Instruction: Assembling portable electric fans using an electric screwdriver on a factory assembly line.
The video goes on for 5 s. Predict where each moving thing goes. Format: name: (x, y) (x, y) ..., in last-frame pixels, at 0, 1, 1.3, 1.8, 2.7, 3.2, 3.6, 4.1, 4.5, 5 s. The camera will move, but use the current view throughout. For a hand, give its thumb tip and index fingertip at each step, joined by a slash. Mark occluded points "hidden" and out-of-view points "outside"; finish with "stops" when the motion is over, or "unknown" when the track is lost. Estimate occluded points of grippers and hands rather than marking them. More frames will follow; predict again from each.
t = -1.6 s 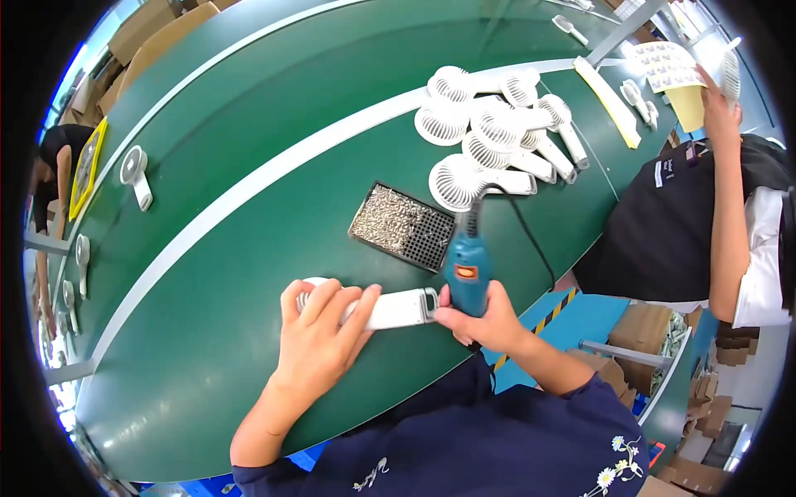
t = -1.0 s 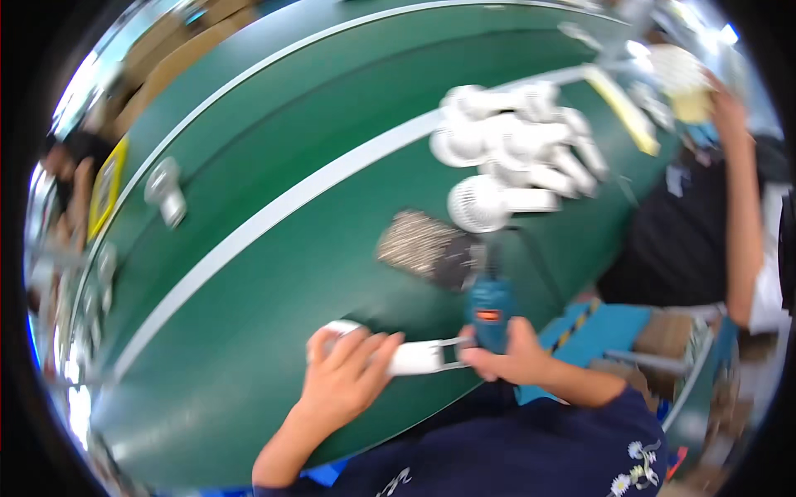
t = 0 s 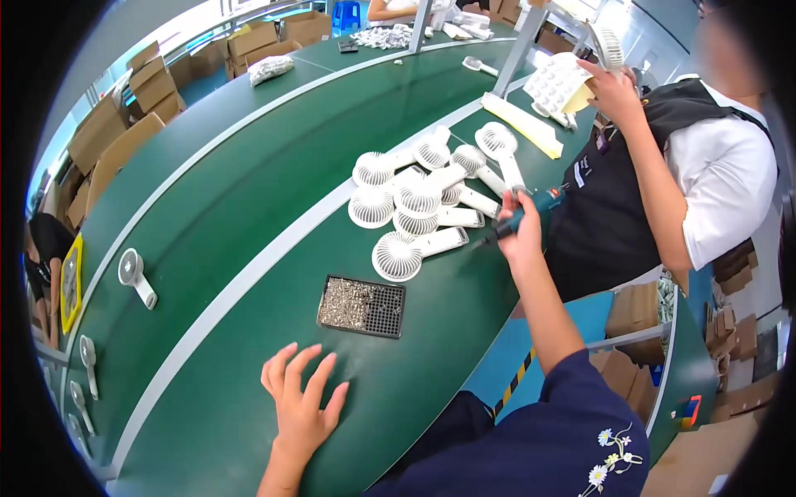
teal electric screwdriver: (522, 216) (521, 238) (484, 289) (448, 305) (442, 226) (452, 225) (425, 228) (426, 280) (407, 293) (400, 291)
white handheld fan: (501, 152) (468, 168) stops
white handheld fan: (136, 276) (131, 276) (100, 340) (78, 364) (284, 337) stops
white handheld fan: (88, 363) (88, 363) (82, 341) (116, 351) (268, 366) (268, 366) (268, 366) (268, 366) (278, 378) (282, 382)
black tray of screws: (362, 306) (362, 306) (362, 306) (362, 306) (362, 306) (361, 327) (342, 330) stops
left hand: (337, 388)/(328, 359) (139, 290)/(128, 287) (109, 355)/(98, 346) (98, 373)/(91, 367) (330, 414)/(299, 379) (366, 358)/(358, 298) (428, 411)/(384, 362) (364, 413)/(334, 370) (358, 401)/(325, 360) (361, 397)/(326, 358)
right hand: (518, 193)/(516, 193) (521, 209)/(501, 206) (478, 288)/(456, 284) (436, 313)/(423, 298) (505, 230)/(416, 207) (514, 218)/(429, 198) (482, 235)/(414, 186) (484, 283)/(392, 264) (469, 300)/(371, 278) (462, 292)/(365, 273)

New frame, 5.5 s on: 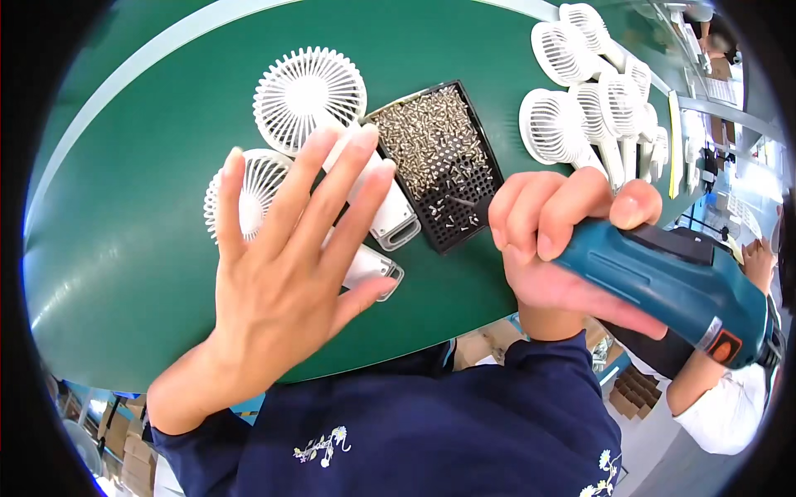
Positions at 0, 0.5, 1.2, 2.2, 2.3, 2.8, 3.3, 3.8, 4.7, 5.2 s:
teal electric screwdriver: (641, 276) (633, 330) (624, 283) (627, 262) (631, 266) (642, 325) (608, 346) (587, 358) (623, 317) (611, 351)
white handheld fan: (330, 134) (328, 152) hidden (327, 153) stops
white handheld fan: (271, 217) (289, 242) hidden (294, 242) (293, 243) (265, 237) stops
left hand: (376, 289)/(372, 181) (401, 289)/(383, 193) unknown
right hand: (656, 359)/(633, 217) (667, 426)/(695, 291) (649, 382)/(639, 219) (675, 358)/(664, 196) (681, 363)/(676, 210) (701, 387)/(705, 278) (641, 430)/(658, 306) (600, 388)/(585, 301) (662, 398)/(673, 279) (659, 420)/(668, 322)

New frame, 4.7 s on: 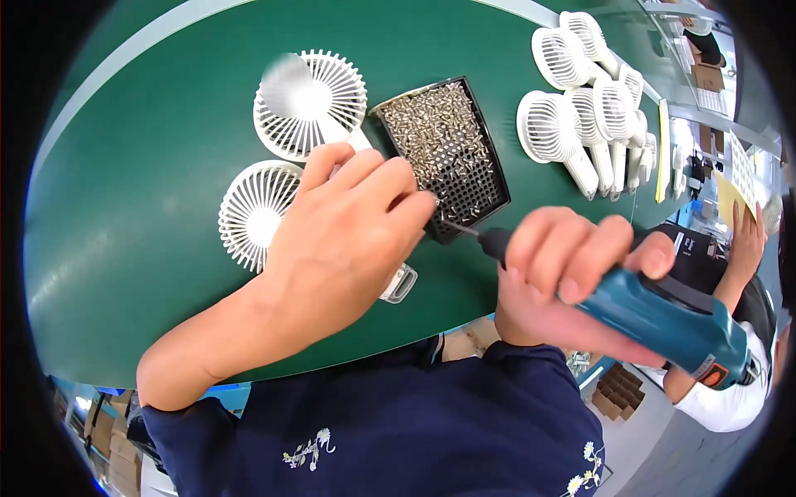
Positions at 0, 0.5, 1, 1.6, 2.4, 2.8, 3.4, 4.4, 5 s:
teal electric screwdriver: (622, 302) (615, 329) (579, 374) (548, 401) (556, 369) (544, 376) (647, 280) (633, 313) (630, 346)
white handheld fan: (333, 134) (336, 137) (326, 128) (325, 121) (319, 118) (324, 116) stops
white handheld fan: (270, 221) (270, 221) (270, 221) (270, 221) (270, 221) (270, 221) (270, 221) (304, 242) (306, 242)
left hand: (398, 232)/(407, 220) (393, 254)/(402, 242) (362, 255)/(366, 242) (359, 244)/(354, 227) (367, 231)/(367, 221) (368, 226)/(374, 215) (369, 254)/(390, 187) (417, 276)/(425, 267) (416, 289)/(421, 281)
right hand: (658, 380)/(668, 264) (659, 397)/(668, 295) (621, 454)/(632, 352) (591, 480)/(592, 397) (598, 463)/(600, 314) (580, 459)/(526, 313) (684, 350)/(694, 227) (685, 367)/(690, 277) (675, 386)/(664, 320)

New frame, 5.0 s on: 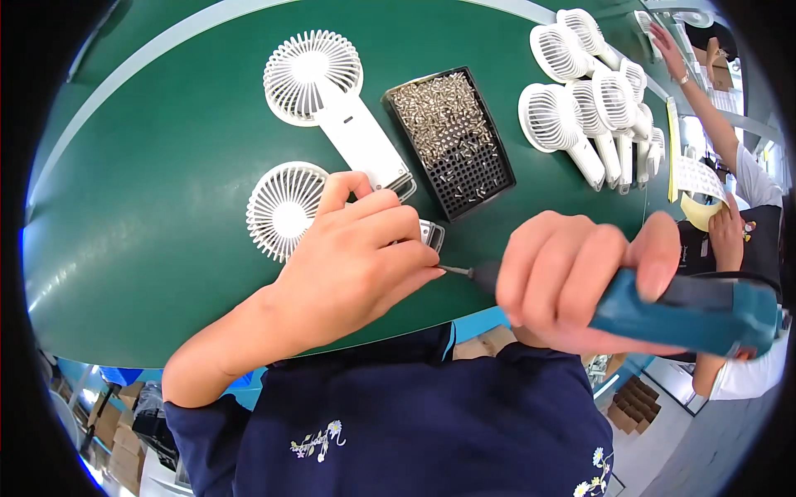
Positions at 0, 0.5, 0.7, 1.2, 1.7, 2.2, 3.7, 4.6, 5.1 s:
teal electric screwdriver: (634, 304) (601, 312) (591, 334) (621, 240) (638, 297) (618, 323) (610, 322) (574, 357) (595, 335)
left hand: (420, 268)/(424, 258) (420, 256)/(421, 240) (410, 256)/(413, 234) (398, 253)/(399, 223) (420, 249)/(429, 218) (421, 257)/(425, 243) (426, 262)/(424, 255) (403, 257)/(426, 224) (418, 267)/(425, 254)
right hand: (690, 354)/(665, 263) (611, 335)/(586, 262) (548, 325)/(557, 287) (654, 332)/(647, 175) (692, 377)/(715, 258) (654, 401)/(640, 285) (659, 383)/(658, 283) (605, 418)/(583, 323) (635, 399)/(635, 299)

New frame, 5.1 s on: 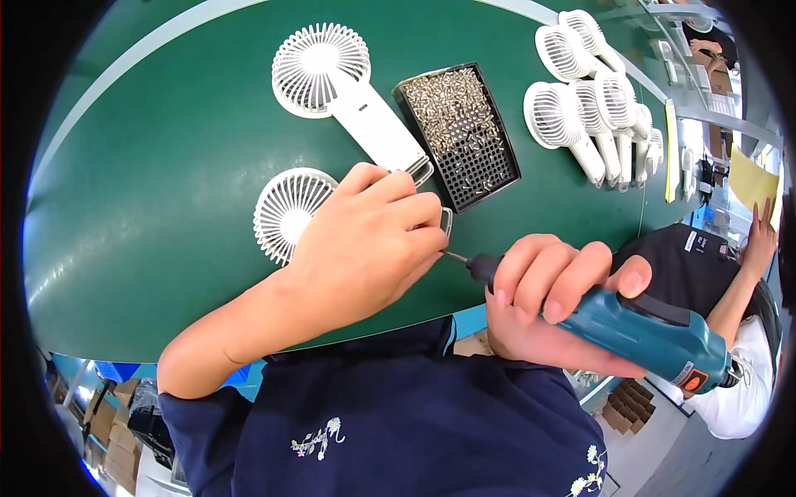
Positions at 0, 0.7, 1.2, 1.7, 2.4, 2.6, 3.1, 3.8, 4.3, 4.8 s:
teal electric screwdriver: (603, 321) (609, 311) (609, 312) (566, 355) (633, 307) (606, 362) (589, 315) (538, 279) (560, 259) (584, 246)
white handheld fan: (347, 99) (347, 99) (347, 99) (347, 99) (341, 101) (353, 97) (377, 86) (623, 123) hidden hidden
white handheld fan: (318, 220) (317, 219) (321, 218) (314, 219) (332, 208) (343, 203) (395, 182) (633, 142) hidden hidden
left hand: (424, 258)/(432, 244) (427, 258)/(432, 247) (424, 255)/(429, 245) (420, 249)/(427, 239) (346, 228)/(361, 166) (350, 225)/(366, 168) (399, 211)/(415, 154) (650, 125)/(632, 97) outside outside
right hand: (642, 384)/(643, 283) (658, 374)/(649, 272) (659, 372)/(644, 269) (580, 373)/(577, 320) (660, 360)/(660, 279) (618, 408)/(628, 325) (588, 344)/(568, 288) (552, 292)/(522, 255) (575, 284)/(548, 239) (590, 275)/(558, 234)

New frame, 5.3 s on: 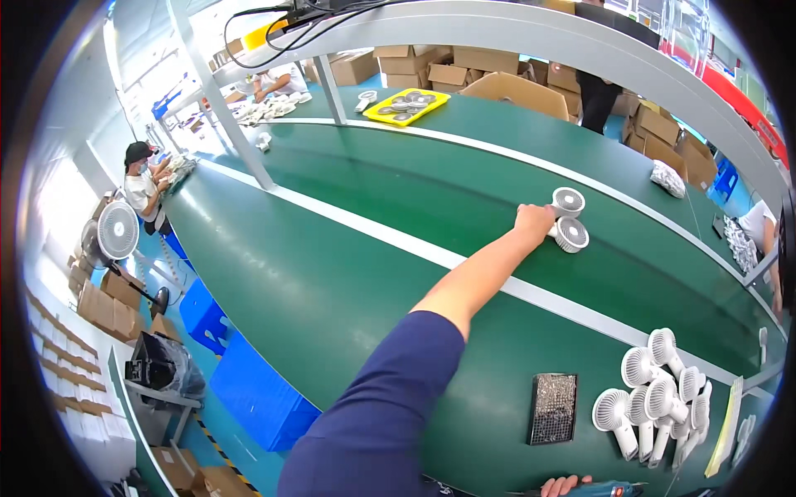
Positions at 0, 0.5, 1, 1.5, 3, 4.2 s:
teal electric screwdriver: (597, 491) (589, 491) (624, 458) (617, 443) (591, 432) (580, 420)
white handheld fan: (565, 232) (515, 333) (508, 356) (517, 352) stops
white handheld fan: (558, 206) (485, 337) (470, 366) (480, 368) (490, 374) (484, 371)
left hand: (538, 223)/(541, 213) (485, 355)/(495, 348) (452, 410)/(462, 366) (498, 416)/(518, 388) (505, 433)/(515, 425) (510, 401)/(517, 396)
right hand: outside/(588, 475) outside/(589, 477) outside/(628, 428) (628, 484)/(624, 414) (617, 453)/(602, 405) (592, 463)/(576, 383)

